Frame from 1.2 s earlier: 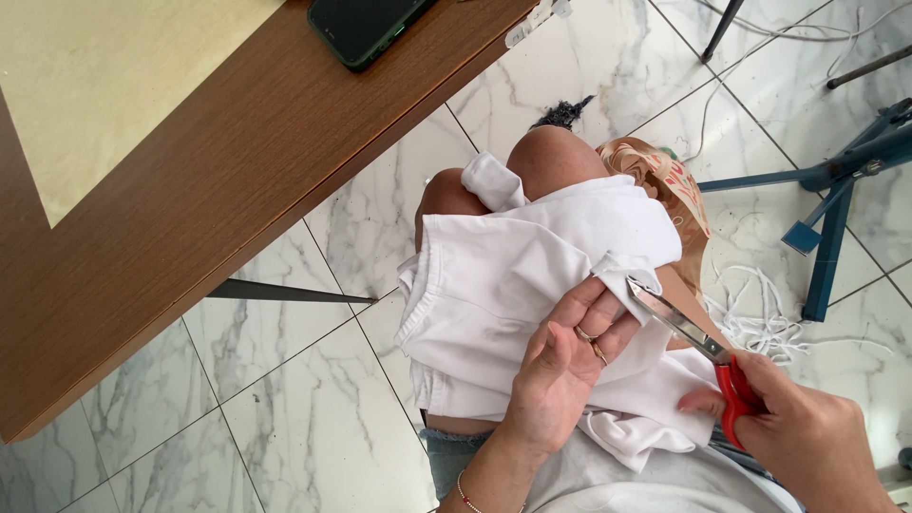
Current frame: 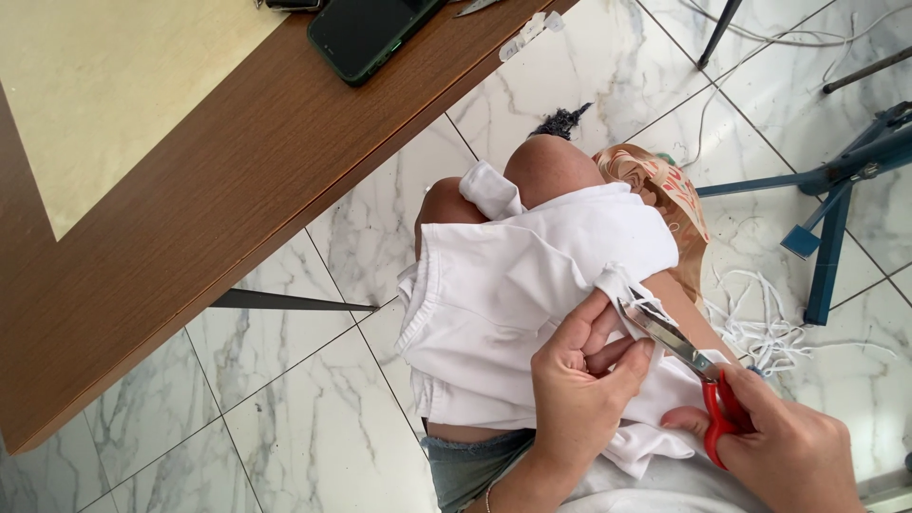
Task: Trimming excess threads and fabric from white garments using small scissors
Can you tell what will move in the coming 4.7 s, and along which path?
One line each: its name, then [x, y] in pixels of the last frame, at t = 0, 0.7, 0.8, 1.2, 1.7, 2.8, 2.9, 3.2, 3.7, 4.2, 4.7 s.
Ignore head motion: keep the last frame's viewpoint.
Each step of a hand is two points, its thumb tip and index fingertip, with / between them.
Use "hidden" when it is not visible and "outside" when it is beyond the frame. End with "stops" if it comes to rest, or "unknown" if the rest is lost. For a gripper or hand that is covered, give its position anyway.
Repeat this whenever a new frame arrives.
red-handled scissors: [698, 363] [698, 361] [698, 362] [692, 353] [745, 373] [734, 359] [735, 359] [723, 365] stops
left hand: [649, 345]/[618, 279] [636, 325]/[618, 281] [640, 333]/[609, 276] [650, 335]/[612, 270] [645, 334]/[621, 277] [677, 357]/[665, 302] [678, 356]/[664, 300] [674, 348]/[654, 288] [670, 345]/[651, 287] [673, 349]/[664, 293] [672, 350]/[660, 295]
right hand: [668, 420]/[718, 373] [677, 414]/[722, 383] [677, 413]/[722, 384] [659, 402]/[707, 368] [705, 402]/[742, 379] [697, 432]/[754, 380] [697, 426]/[753, 384] [692, 423]/[742, 401] [695, 425]/[741, 398] [688, 432]/[742, 407] [696, 418]/[733, 402]

